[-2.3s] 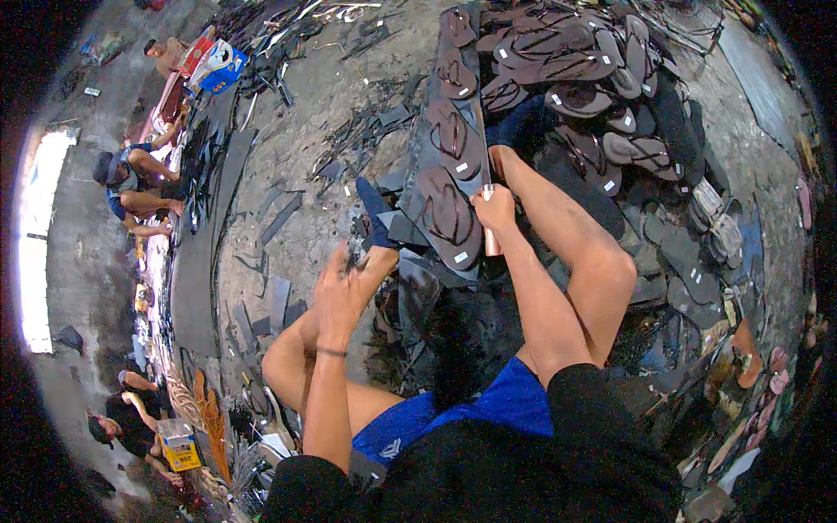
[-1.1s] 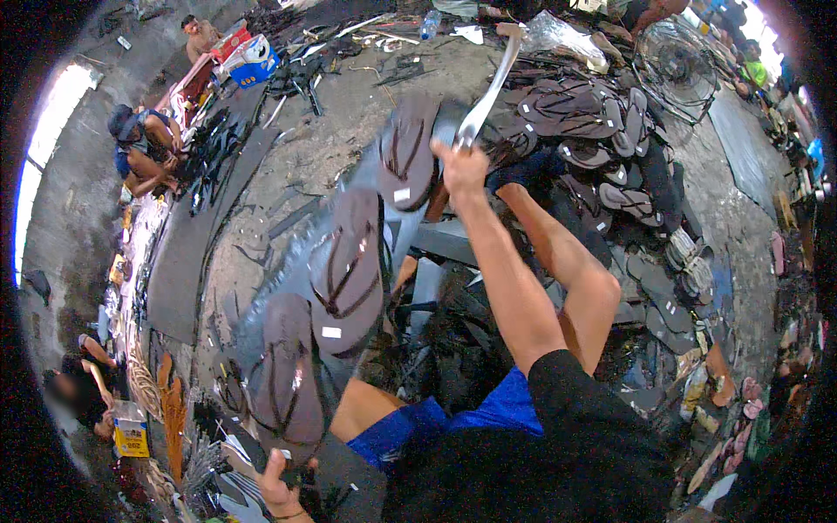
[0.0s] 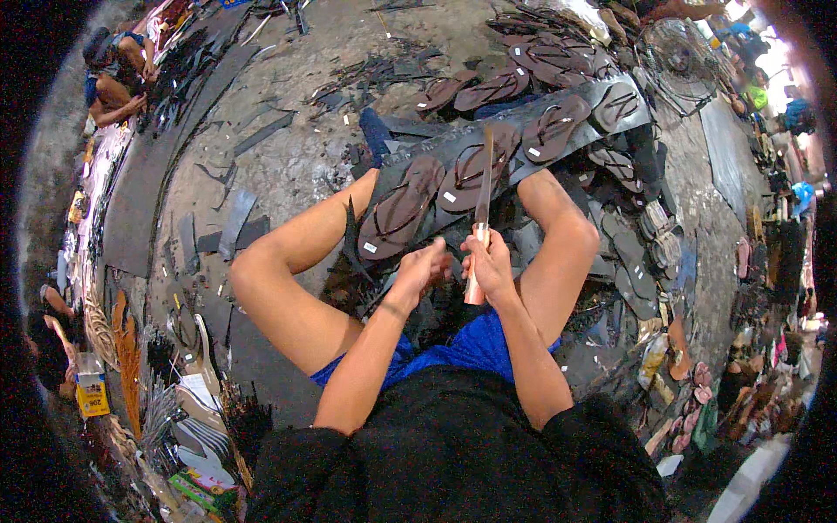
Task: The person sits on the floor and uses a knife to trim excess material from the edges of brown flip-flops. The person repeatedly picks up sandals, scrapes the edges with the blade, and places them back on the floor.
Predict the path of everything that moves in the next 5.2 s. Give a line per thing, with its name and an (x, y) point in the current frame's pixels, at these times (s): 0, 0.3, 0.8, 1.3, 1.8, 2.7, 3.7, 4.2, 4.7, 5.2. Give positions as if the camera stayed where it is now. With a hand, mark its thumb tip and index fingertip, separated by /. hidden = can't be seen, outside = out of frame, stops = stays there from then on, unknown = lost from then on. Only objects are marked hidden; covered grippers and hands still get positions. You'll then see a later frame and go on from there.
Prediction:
long curved knife: (483, 216) (491, 236) (465, 233) (454, 185) (446, 169) (426, 130) (440, 224) (417, 186) (426, 251) (402, 302)
rubber sheet with attached flip-flops: (504, 157) (500, 156) (499, 145) (508, 163) (515, 169) (537, 154) stops
brown flip-flop: (400, 209) (398, 206) (387, 175) (390, 212) (397, 218) (283, 247) (341, 212) (341, 222) (316, 224) (315, 258)
left hand: (431, 240)/(435, 246) (417, 223)/(426, 230) (421, 183)/(434, 205) (437, 212)/(446, 229) (448, 218)/(463, 242) (367, 253)/(378, 230) (372, 203)/(383, 195) (382, 269)/(379, 256) (325, 224)/(346, 211) (327, 272)/(346, 258)
right hand: (470, 236)/(473, 231) (480, 262)/(483, 254) (461, 292)/(470, 282) (447, 272)/(455, 267) (443, 242)/(456, 248) (412, 178)/(390, 194) (450, 289)/(467, 278) (406, 262)/(414, 245) (476, 313)/(477, 288) (460, 348)/(458, 323)

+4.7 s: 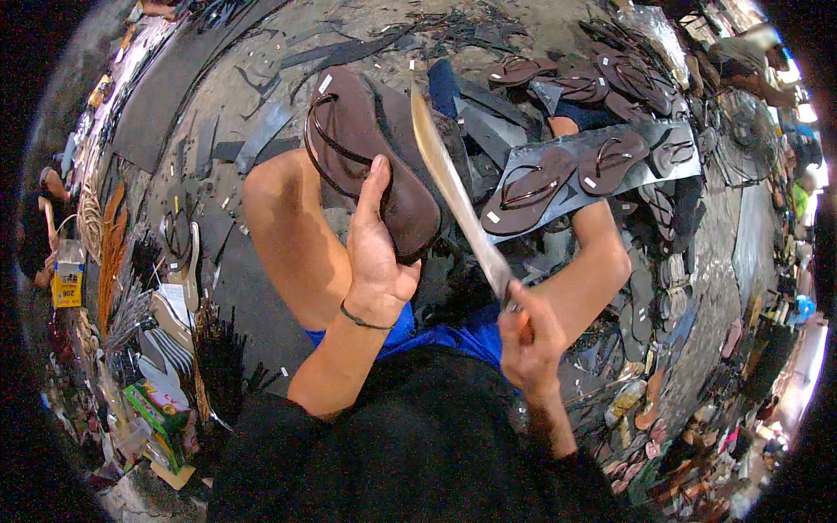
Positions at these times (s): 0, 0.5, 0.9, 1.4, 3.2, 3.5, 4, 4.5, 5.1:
long curved knife: (473, 229) (429, 274) (385, 254) (354, 199) (379, 315) (353, 278) (369, 262) (327, 213) (457, 134)
brown flip-flop: (369, 163) (351, 200) (341, 205) (346, 208) (333, 330) (342, 322) (345, 326) (351, 325) (363, 199)
left hand: (378, 166)/(403, 158) (359, 218)/(383, 209) (344, 230)/(364, 219) (342, 223)/(363, 225) (287, 249)/(307, 232) (304, 259)/(317, 234) (324, 268)/(336, 239) (357, 281)/(360, 231) (371, 221)/(394, 193)
right hand: (504, 309)/(514, 285) (475, 340)/(483, 313) (440, 316)/(444, 291) (402, 251)/(409, 243) (444, 374)/(451, 348) (437, 339)/(445, 307) (444, 314)/(448, 281) (410, 235)/(403, 223) (475, 257)/(493, 215)

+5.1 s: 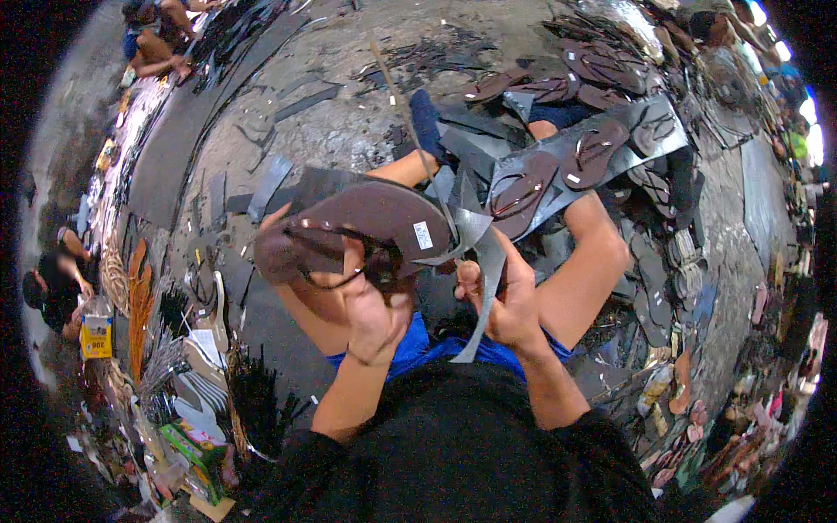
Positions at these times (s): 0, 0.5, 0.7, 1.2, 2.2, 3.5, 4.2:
long curved knife: (425, 163) (476, 282) (434, 262) (400, 302) (316, 229) (407, 315) (401, 337)
brown flip-flop: (356, 233) (386, 228) (379, 271) (361, 291) (349, 315) (339, 355) (343, 356)
left hand: (364, 249)/(382, 224) (374, 232)/(392, 216) (386, 272)/(397, 255) (354, 299)/(372, 284) (355, 326)/(367, 309) (325, 284)/(341, 284) (325, 290)/(342, 287)
right hand: (458, 268)/(471, 229) (507, 346)/(519, 330) (492, 345)/(500, 328) (467, 368)/(467, 342) (387, 291)/(377, 254) (468, 368)/(466, 343) (470, 372)/(474, 348)

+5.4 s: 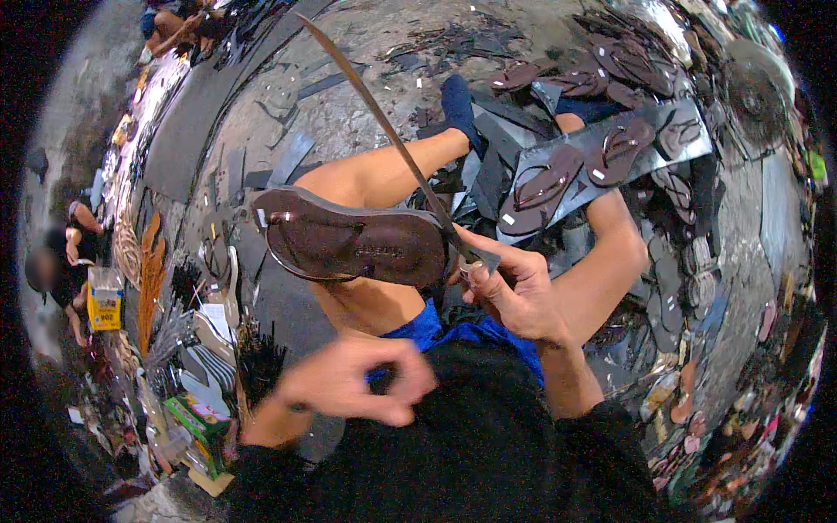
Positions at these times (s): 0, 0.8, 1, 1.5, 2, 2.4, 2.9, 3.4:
long curved knife: (412, 163) (464, 250) (537, 182) (624, 233) (545, 220) (526, 226) (517, 198) (517, 136)
rubber sheet with attached flip-flops: (608, 157) (608, 157) (608, 157) (602, 149) (553, 166) (553, 164) (555, 163) (571, 154)
brown flip-flop: (351, 241) (400, 261) (456, 213) hidden hidden hidden hidden hidden
left hand: (420, 394)/(419, 349) (412, 266)/(424, 258) (464, 243)/(470, 229) (513, 183)/(496, 180) (494, 237)/(503, 207) (493, 212)/(499, 195) (502, 202)/(500, 200) (470, 236)/(476, 228)
right hand: (473, 274)/(456, 234) (476, 293)/(479, 274) (523, 255)/(519, 254) (601, 246)/(599, 245) (525, 249)/(530, 241) (512, 280)/(524, 269) (509, 249)/(520, 246) (519, 163)/(499, 175)

